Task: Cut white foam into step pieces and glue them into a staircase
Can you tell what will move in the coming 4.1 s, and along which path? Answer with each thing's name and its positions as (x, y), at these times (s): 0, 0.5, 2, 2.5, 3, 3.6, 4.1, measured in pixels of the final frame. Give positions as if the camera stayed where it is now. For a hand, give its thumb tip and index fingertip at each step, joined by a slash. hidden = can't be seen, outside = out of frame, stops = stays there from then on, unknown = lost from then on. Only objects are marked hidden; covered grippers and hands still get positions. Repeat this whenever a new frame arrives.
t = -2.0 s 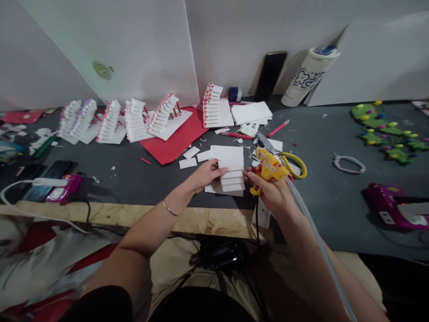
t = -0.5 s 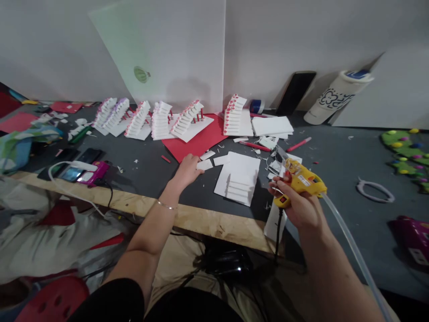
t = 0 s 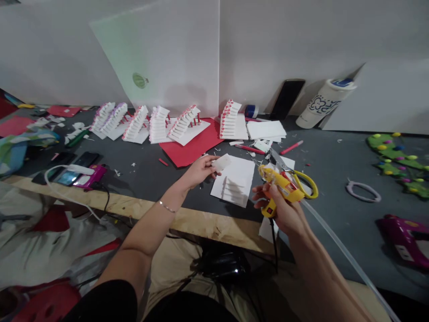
yellow hot glue gun: (280, 184) (277, 185) (286, 180) (264, 195) (255, 197) (282, 186) (273, 185)
white foam step piece: (221, 163) (219, 159) (217, 159) (231, 170) (232, 173) (220, 170) (211, 168)
left hand: (216, 167)/(219, 161) (212, 161)/(213, 158) (211, 164)/(213, 156) (226, 173)/(227, 169) (227, 172)/(229, 170) (232, 184)/(225, 180) (228, 184)/(227, 181)
right hand: (270, 184)/(263, 190) (270, 187)/(261, 193) (278, 180)/(269, 187) (250, 198)/(247, 202) (243, 201)/(245, 207) (269, 185)/(263, 195) (261, 185)/(258, 186)

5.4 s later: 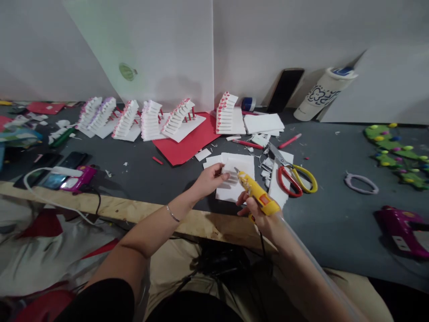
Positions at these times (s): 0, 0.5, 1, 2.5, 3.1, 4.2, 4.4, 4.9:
yellow hot glue gun: (257, 192) (250, 196) (249, 196) (248, 196) (246, 195) (251, 194) (251, 194) (255, 193)
right hand: (246, 196)/(243, 198) (236, 200)/(239, 204) (233, 201)/(239, 206) (233, 200)/(240, 205) (234, 200)/(240, 204) (236, 198)/(241, 205) stops

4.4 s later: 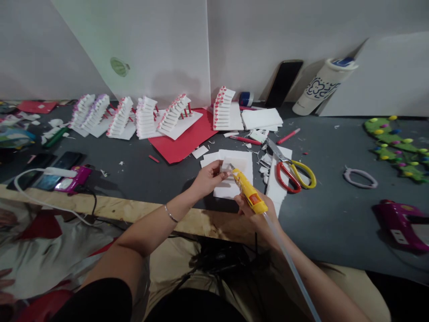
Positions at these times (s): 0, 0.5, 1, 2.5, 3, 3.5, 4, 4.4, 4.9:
yellow hot glue gun: (249, 191) (253, 190) (258, 189) hidden (280, 168) (273, 168) (271, 167) stops
white foam staircase in progress: (227, 175) (228, 174) (228, 171) (248, 181) (258, 183) stops
white foam step piece: (204, 163) (204, 163) (204, 163) (204, 163) (198, 161) (215, 156) (234, 164) (233, 164) (239, 165)
left hand: (234, 175)/(231, 168) (231, 173)/(229, 166) (229, 171)/(228, 163) (236, 175)/(229, 167) (200, 164)/(200, 161) (208, 159)/(201, 156) (227, 163)/(217, 161) (226, 163)/(218, 161) (234, 165)/(222, 161)

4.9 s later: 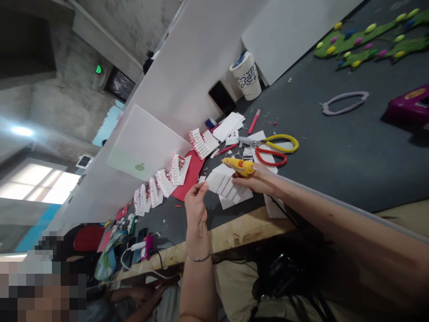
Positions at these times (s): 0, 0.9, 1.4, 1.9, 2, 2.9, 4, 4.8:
yellow hot glue gun: (240, 166) (242, 166) (242, 167) (242, 169) (243, 169) (243, 175) (247, 171) (243, 169)
white foam staircase in progress: (226, 187) (226, 187) (226, 187) (226, 187) (226, 187) (220, 193) (230, 200) (224, 197)
white foam step piece: (214, 181) (216, 181) (217, 179) (218, 180) (219, 180) (214, 180) (226, 188) (221, 189)
white foam step piece: (201, 184) (201, 184) (201, 184) (201, 184) (201, 184) (201, 184) (201, 184) (211, 187)
left hand: (209, 184)/(204, 185) (211, 182)/(207, 184) (212, 182)/(213, 179) (215, 180)/(214, 179) (215, 181)/(214, 180) (213, 178)/(213, 176) (220, 182)/(221, 180) (216, 189)/(215, 185)
right hand: (231, 180)/(235, 180) (232, 181)/(236, 181) (232, 181)/(236, 181) (232, 182)/(236, 182) (232, 183)/(237, 183) (233, 190)/(240, 188) (234, 183)/(244, 180) unknown

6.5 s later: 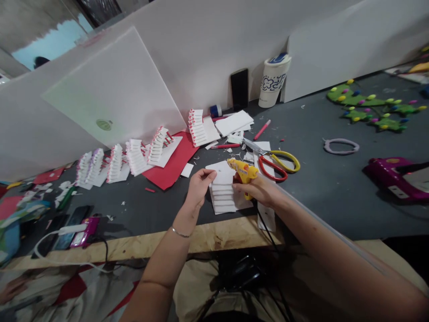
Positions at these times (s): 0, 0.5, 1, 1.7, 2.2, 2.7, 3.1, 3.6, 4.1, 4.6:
yellow hot glue gun: (244, 171) (245, 171) (245, 171) (245, 171) (248, 170) (253, 167) (254, 166) (246, 177) (237, 189) (237, 191)
white foam staircase in progress: (223, 197) (223, 197) (223, 197) (223, 197) (225, 195) (228, 188) (229, 187) (216, 177) (219, 180) (219, 182)
white foam step piece: (223, 188) (223, 188) (223, 188) (223, 188) (224, 185) (229, 180) (229, 179) hidden hidden hidden
white foam step piece: (224, 177) (224, 177) (223, 177) (224, 177) (225, 174) (230, 170) (231, 168) (214, 166) (218, 167) (219, 167)
left hand: (218, 173)/(214, 174) (217, 173)/(214, 175) (218, 174)/(215, 175) (219, 173)/(215, 175) (216, 169)/(218, 172) (227, 178)/(229, 177) (229, 181)/(228, 183) (216, 172)/(214, 168) (221, 175)/(218, 172) (222, 177)/(219, 172)
right hand: (233, 185)/(234, 183) (233, 185)/(235, 182) (233, 185)/(237, 182) (230, 183)/(236, 183) (231, 181)/(238, 180) (235, 176)/(243, 175) (236, 174)/(244, 174) unknown

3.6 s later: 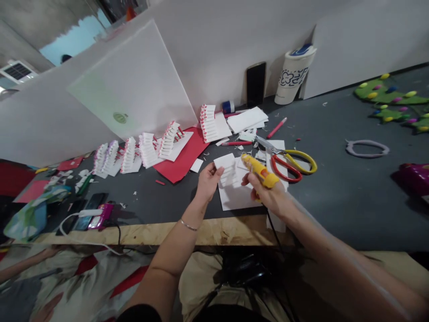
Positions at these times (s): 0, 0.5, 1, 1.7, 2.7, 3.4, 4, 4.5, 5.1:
yellow hot glue gun: (257, 174) (247, 186) (246, 187) (245, 186) (250, 183) (255, 179) (256, 180) (250, 183) (253, 181)

